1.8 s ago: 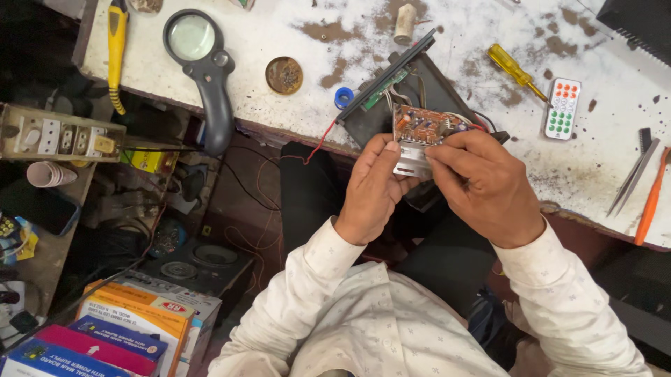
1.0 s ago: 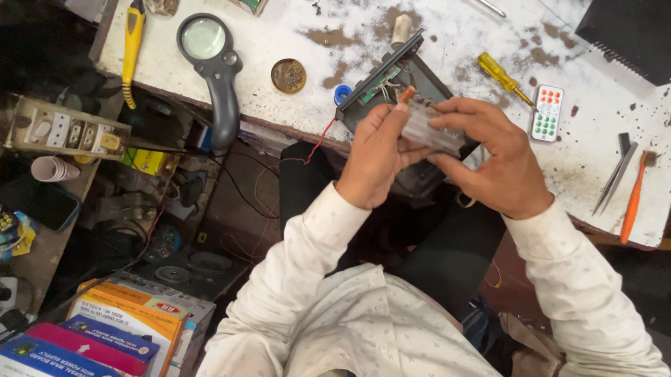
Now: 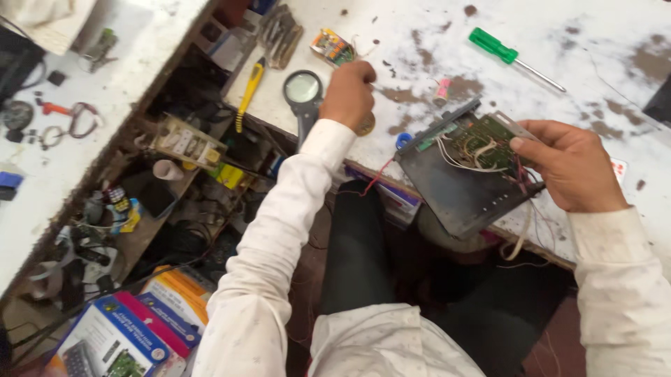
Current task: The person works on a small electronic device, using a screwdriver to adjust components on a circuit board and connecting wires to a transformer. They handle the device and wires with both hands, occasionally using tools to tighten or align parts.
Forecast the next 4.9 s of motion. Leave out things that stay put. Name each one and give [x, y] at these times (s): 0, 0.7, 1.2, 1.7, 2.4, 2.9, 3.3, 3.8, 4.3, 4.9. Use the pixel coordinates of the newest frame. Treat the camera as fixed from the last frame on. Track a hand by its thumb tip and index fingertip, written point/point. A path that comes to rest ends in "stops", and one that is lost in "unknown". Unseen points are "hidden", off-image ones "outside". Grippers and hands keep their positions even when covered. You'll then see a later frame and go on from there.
circuit board with metal heat sink: [486, 142] [494, 148] [511, 149] [509, 148] [509, 148] [505, 147] stops
left hand: [364, 86]/[371, 78] [456, 133]/[459, 127] [507, 144]/[510, 136] [504, 142]/[506, 132] stops

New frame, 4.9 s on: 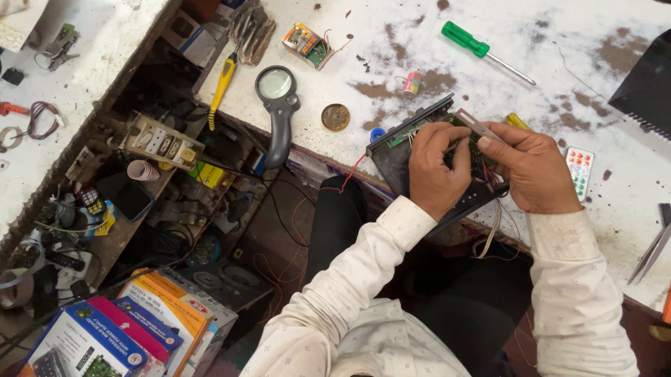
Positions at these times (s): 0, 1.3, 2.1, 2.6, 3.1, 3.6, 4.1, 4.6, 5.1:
circuit board with metal heat sink: [469, 142] [471, 146] [441, 163] [453, 170] [436, 184] stops
left hand: [466, 140]/[464, 131] [464, 143]/[462, 132] [459, 167]/[445, 182] [451, 178]/[451, 181] [428, 202]/[437, 188] [426, 203]/[434, 192] [426, 202]/[435, 193] [436, 196]/[442, 187] [434, 200]/[440, 187]
right hand: [486, 143]/[478, 126] [490, 147]/[479, 127] [377, 90]/[376, 81] [438, 88]/[441, 85] [452, 202]/[452, 194] [454, 197]/[457, 190] [446, 204]/[444, 194] [458, 206]/[453, 187] [448, 201]/[450, 191]

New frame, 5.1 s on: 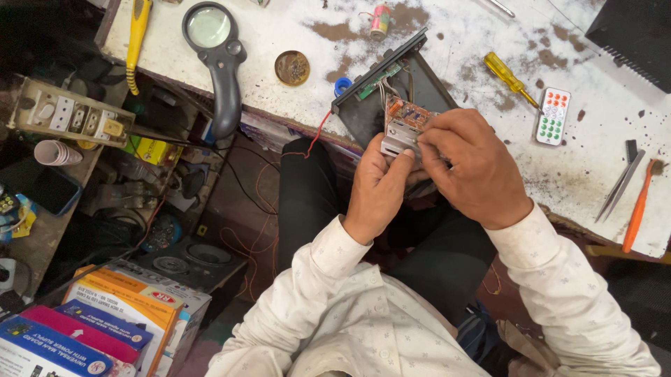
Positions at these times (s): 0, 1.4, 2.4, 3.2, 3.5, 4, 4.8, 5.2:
circuit board with metal heat sink: [411, 129] [430, 88] [440, 92] [439, 89] stops
left hand: [408, 151]/[413, 137] [329, 45]/[329, 40] [438, 84]/[439, 80] [442, 98]/[443, 80] [439, 93]/[439, 88] [437, 90]/[432, 87] stops
right hand: [425, 152]/[427, 140] [452, 87]/[448, 75] [445, 90]/[439, 76] stops

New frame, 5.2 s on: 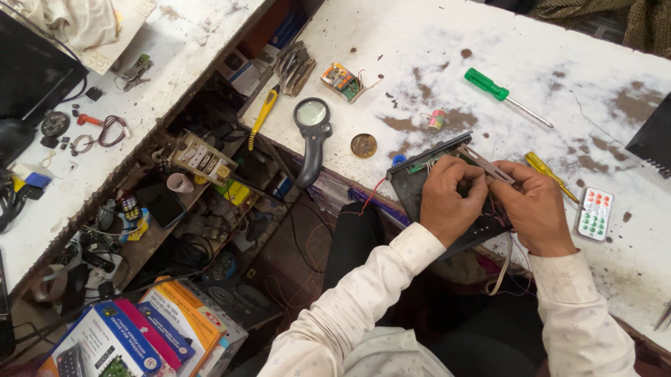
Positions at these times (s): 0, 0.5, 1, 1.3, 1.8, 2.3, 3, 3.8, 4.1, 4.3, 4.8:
circuit board with metal heat sink: [481, 176] [484, 182] [477, 179] [480, 181] [483, 182] [449, 203] [452, 213] stops
yellow screwdriver: [551, 177] [551, 177] [551, 177] [551, 177] [551, 177] [551, 177] [595, 174] [493, 210] [486, 213] [474, 216] [471, 218]
left hand: [481, 178]/[477, 174] [471, 190]/[485, 176] [471, 185]/[471, 176] [479, 189]/[482, 175] [470, 194]/[475, 184] [441, 214]/[450, 210] [440, 233]/[447, 223] [447, 234]/[451, 221] stops
right hand: [491, 182]/[484, 167] [489, 182]/[483, 172] [486, 186]/[480, 173] [487, 187]/[481, 174] [492, 186]/[490, 173] [462, 243]/[468, 222] [575, 184]/[599, 170] [476, 216]/[519, 198] [469, 220]/[511, 198] [484, 217]/[501, 204] [480, 204]/[508, 214]

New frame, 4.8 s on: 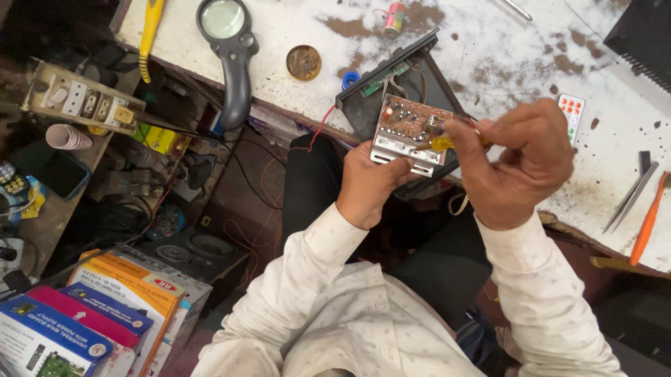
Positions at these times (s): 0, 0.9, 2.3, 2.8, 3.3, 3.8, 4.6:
yellow screwdriver: [442, 142] [445, 134] [460, 129] [451, 130] [454, 136] [440, 131] [437, 128]
left hand: [410, 162]/[415, 144] [410, 162]/[415, 146] [403, 154]/[397, 143] stops
right hand: [452, 124]/[486, 133] [462, 122]/[480, 126] [464, 132]/[505, 118] [452, 132]/[490, 116] [448, 140]/[479, 117] [457, 119]/[471, 123] [442, 117]/[471, 123]

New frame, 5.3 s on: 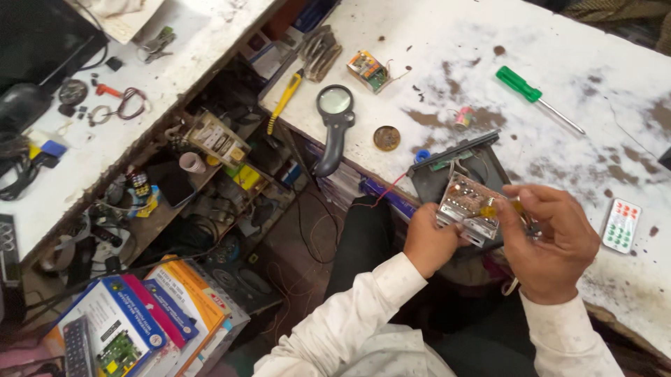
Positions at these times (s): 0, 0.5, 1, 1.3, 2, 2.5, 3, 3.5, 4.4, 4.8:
yellow screwdriver: [493, 210] [519, 203] [495, 199] [488, 199] [476, 200] [470, 207] [470, 200] [474, 194] [564, 221] [550, 224]
left hand: [462, 224]/[459, 215] [460, 221]/[461, 210] [441, 218]/[445, 209] [441, 218]/[444, 211] [441, 218]/[442, 212] [443, 219]/[443, 213] [443, 218]/[441, 212] [443, 218]/[440, 212] [472, 223]/[476, 208] [475, 234]/[483, 222]
right hand: [505, 204]/[524, 204] [516, 202]/[552, 192] [494, 200]/[526, 191] [486, 203]/[514, 191] [474, 203]/[498, 191] [482, 197]/[498, 202] [484, 193]/[500, 203] [481, 185]/[500, 197] [585, 222]/[617, 219] [559, 224]/[593, 224]

